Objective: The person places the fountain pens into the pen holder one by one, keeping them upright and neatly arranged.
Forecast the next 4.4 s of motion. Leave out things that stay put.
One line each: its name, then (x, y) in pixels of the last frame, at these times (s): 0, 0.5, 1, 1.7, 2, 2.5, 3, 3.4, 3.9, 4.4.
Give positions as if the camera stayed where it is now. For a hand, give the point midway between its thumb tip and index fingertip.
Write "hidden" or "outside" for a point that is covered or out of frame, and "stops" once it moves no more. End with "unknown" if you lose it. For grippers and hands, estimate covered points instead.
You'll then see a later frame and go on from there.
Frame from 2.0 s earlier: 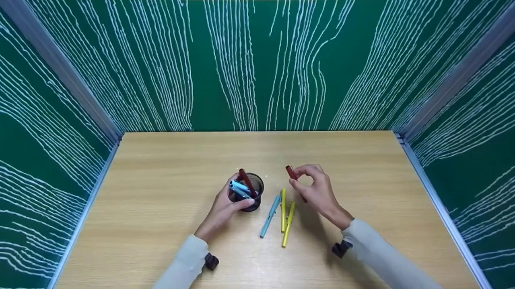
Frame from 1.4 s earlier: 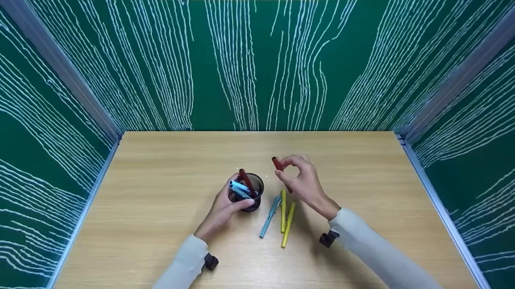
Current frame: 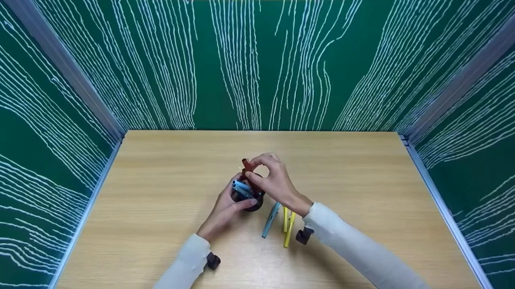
dark red fountain pen: (252, 173) (249, 179) (248, 184) stops
yellow fountain pen: (290, 226) (290, 226) (290, 226) (290, 226) (290, 226) (290, 226) (290, 226) (292, 226) (298, 224) (309, 216)
right hand: (257, 168) (255, 177) (258, 180) (283, 189) (286, 195) (295, 203) (302, 211) (302, 212) (306, 210) (314, 211)

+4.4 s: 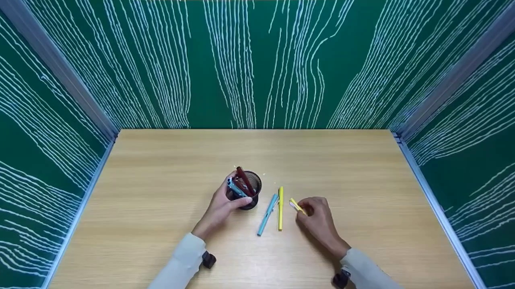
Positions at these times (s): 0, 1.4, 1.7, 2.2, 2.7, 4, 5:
yellow fountain pen: (304, 214) (304, 195) (297, 188) (285, 178) (273, 168) (248, 166) (245, 184)
right hand: (309, 208) (307, 190) (303, 185) (290, 174) (278, 165) (253, 160) (258, 173)

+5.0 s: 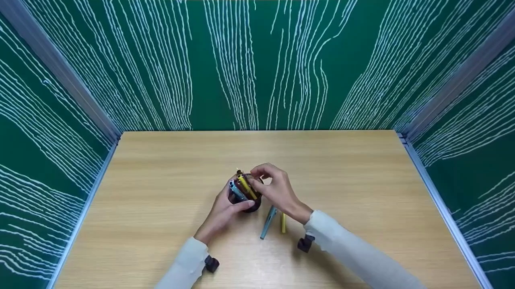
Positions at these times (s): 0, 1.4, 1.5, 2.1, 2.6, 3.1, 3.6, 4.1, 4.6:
yellow fountain pen: (284, 216) (284, 216) (284, 216) (283, 211) (288, 212) (300, 215) (302, 210) (303, 211) (308, 208)
right hand: (261, 176) (293, 199) (294, 201) (294, 201) (299, 202) (310, 205) (306, 205) (306, 206) (312, 204)

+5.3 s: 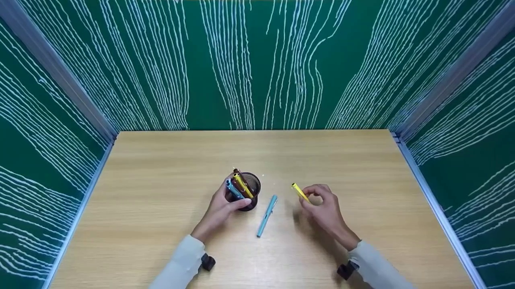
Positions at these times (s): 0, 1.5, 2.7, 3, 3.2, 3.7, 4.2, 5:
yellow fountain pen: (306, 198) (275, 178) (248, 178) (245, 182) (245, 184) stops
right hand: (310, 196) (280, 172) (253, 173) (252, 179) (252, 181) (260, 182) (269, 185) (278, 201)

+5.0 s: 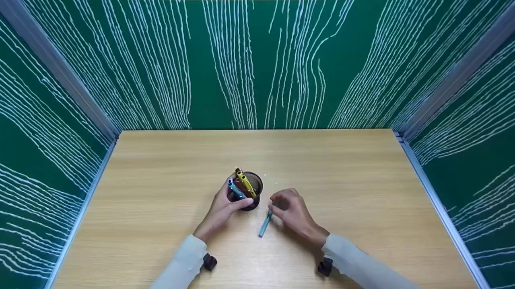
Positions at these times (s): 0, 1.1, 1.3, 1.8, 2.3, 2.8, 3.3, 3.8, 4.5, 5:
light blue fountain pen: (269, 216) (269, 216) (269, 216) (271, 216) (279, 209) (286, 207) (288, 204) (290, 193) (291, 181) (289, 176)
right hand: (280, 201) (283, 205) (282, 205) (279, 205) (286, 205) (291, 203) (292, 201) (297, 191) (299, 178) (296, 171)

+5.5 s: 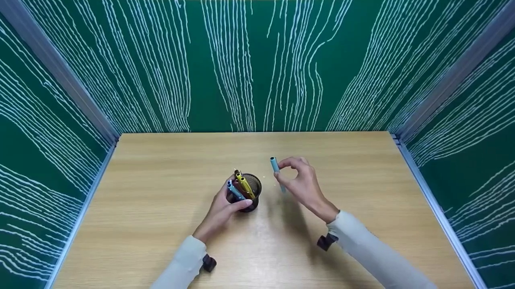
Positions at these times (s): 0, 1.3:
light blue fountain pen: (278, 175) (254, 170)
right hand: (286, 169) (262, 165)

